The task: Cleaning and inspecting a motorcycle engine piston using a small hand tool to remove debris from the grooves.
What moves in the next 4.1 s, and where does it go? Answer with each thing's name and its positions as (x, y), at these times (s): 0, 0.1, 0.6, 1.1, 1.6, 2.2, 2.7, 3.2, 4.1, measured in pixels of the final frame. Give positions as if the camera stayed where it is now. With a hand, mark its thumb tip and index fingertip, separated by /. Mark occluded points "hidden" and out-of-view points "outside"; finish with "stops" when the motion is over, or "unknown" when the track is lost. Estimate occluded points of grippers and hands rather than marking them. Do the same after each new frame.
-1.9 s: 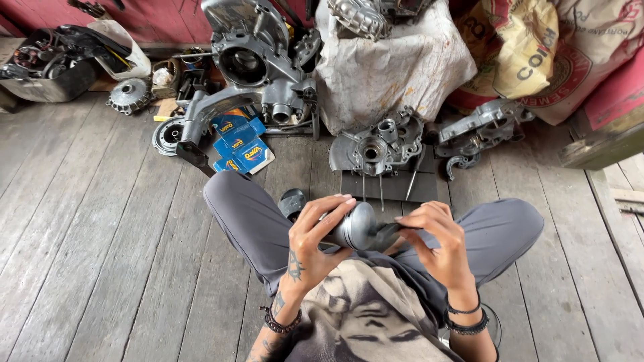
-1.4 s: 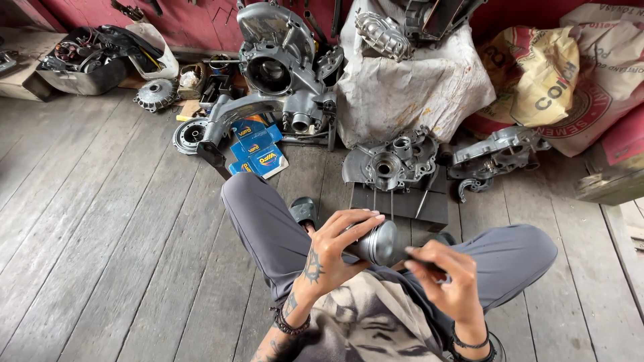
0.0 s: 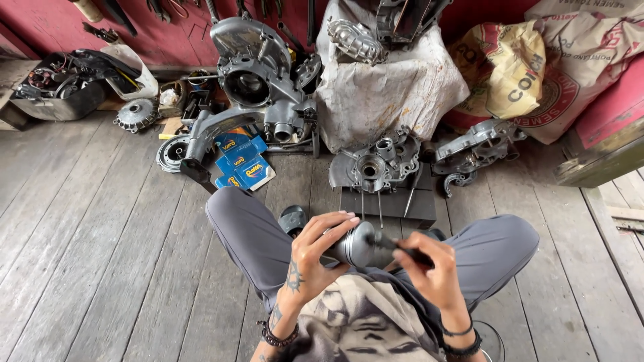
small dark abrasive tool: (397, 248) (398, 269) (402, 257) (404, 258) (402, 267) (403, 252) (402, 268) (405, 247) (404, 268)
left hand: (351, 253)/(357, 220) (352, 253)/(359, 221) (354, 256)/(362, 222) (357, 256)/(362, 224) (355, 257)/(363, 223) (358, 264)/(366, 225) stops
right hand: (393, 254)/(397, 255) (388, 268)/(392, 268) (394, 260)/(396, 258) (396, 261)/(400, 260) (393, 269)/(401, 270) (402, 257)/(406, 257) (397, 269)/(403, 269) (401, 257)/(403, 255) (399, 270)/(400, 268)

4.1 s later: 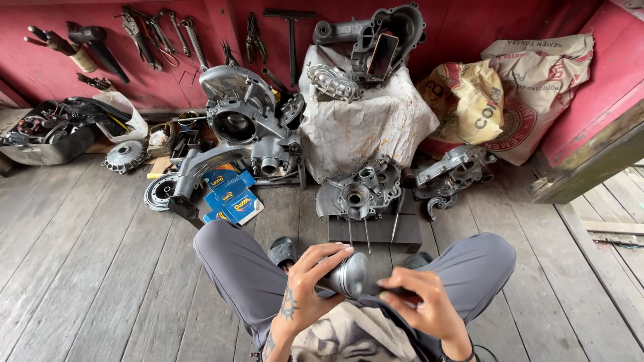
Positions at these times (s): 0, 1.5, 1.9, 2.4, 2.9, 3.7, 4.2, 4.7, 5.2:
gray metal piston: (345, 276) (340, 267) (344, 270) (344, 271) (350, 280) (343, 284) (335, 258) (339, 159) (322, 130)
small dark abrasive tool: (386, 289) (380, 281) (384, 283) (390, 278) (387, 286) (380, 286) (367, 270) (368, 181) (342, 135)
left hand: (346, 286)/(351, 249) (338, 280)/(346, 244) (343, 281)/(350, 245) (345, 281)/(348, 245) (364, 307)/(354, 249) (346, 309)/(350, 252) (335, 277)/(340, 231) (328, 159)/(353, 151) (316, 117)/(334, 116)
right hand: (381, 291)/(383, 289) (374, 284)/(380, 285) (377, 287)/(382, 288) (381, 283)/(384, 284) (394, 285)/(390, 280) (385, 286)/(386, 283) (374, 264)/(375, 262) (370, 184)/(374, 185) (346, 131)/(348, 139)

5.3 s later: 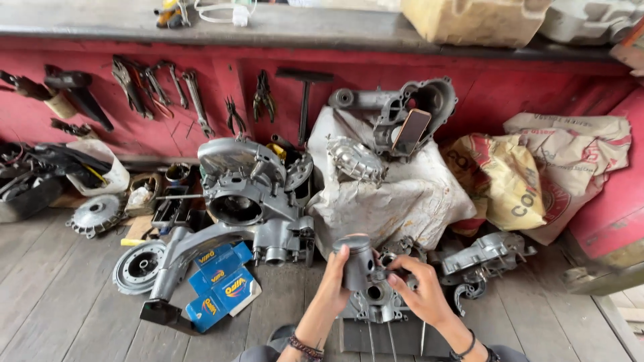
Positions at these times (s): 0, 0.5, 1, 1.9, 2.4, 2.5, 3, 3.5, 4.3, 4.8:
gray metal piston: (354, 262) (360, 259) (387, 263) (352, 248) (356, 252) (356, 251) (360, 249) stops
small dark abrasive tool: (382, 274) (390, 278) (415, 300) (378, 268) (385, 259) (380, 272) (385, 259) (385, 273) (388, 257) (387, 274)
left hand: (348, 248)/(366, 240) (359, 244)/(373, 236) (378, 249)/(400, 231) (346, 239)/(359, 224) (347, 241)/(366, 227) (347, 241)/(365, 228) (353, 239)/(369, 227) (358, 239)/(370, 228) (342, 235)/(369, 226) (355, 241)/(369, 231)
right hand: (387, 278)/(388, 279) (387, 286)/(398, 277) (415, 308)/(426, 295) (378, 276)/(383, 276) (385, 270)/(395, 279) (381, 276)/(391, 284) (385, 270)/(395, 279) (380, 276)/(388, 283) (386, 269)/(395, 277) (381, 277)/(389, 281)

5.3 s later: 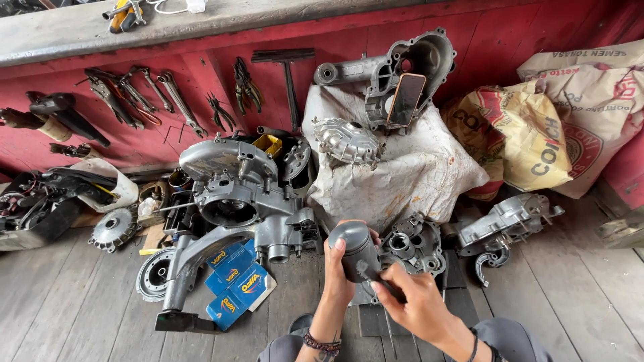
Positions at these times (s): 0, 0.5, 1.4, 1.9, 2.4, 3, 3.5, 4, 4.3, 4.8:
small dark abrasive tool: (378, 279) (386, 269) (375, 279) (387, 275) (388, 269) (386, 274) (389, 270) (383, 274) (387, 274) (378, 279)

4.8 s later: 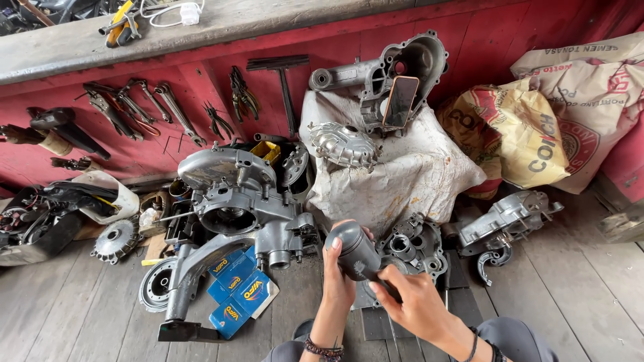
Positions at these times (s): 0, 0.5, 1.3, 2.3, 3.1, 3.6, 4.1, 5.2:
small dark abrasive tool: (376, 282) (383, 273) (385, 267) (374, 279) (378, 277) (385, 268) (377, 279) (374, 281)

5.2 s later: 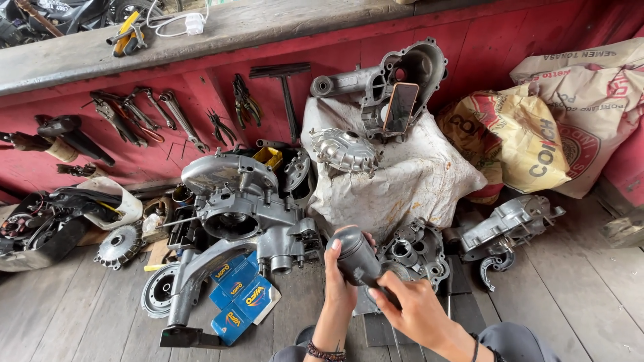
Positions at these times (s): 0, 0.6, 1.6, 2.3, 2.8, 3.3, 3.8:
gray metal piston: (355, 256) (355, 256) (355, 255) (354, 255) (354, 256) (357, 255) (369, 255)
small dark abrasive tool: (375, 286) (376, 285) (386, 275) (374, 285) (384, 278) (386, 276) (392, 260)
left hand: (338, 242)/(357, 233) (339, 241)/(358, 233) (339, 241)/(357, 232) (339, 241)/(357, 232) (340, 241)/(358, 233) (343, 242)/(359, 232) (356, 242)/(362, 231)
right hand: (376, 290)/(383, 292) (376, 289)/(383, 290) (380, 283)/(388, 285) (374, 290)/(384, 291) (379, 284)/(387, 286) (381, 283)/(389, 285) (361, 279)/(391, 242)

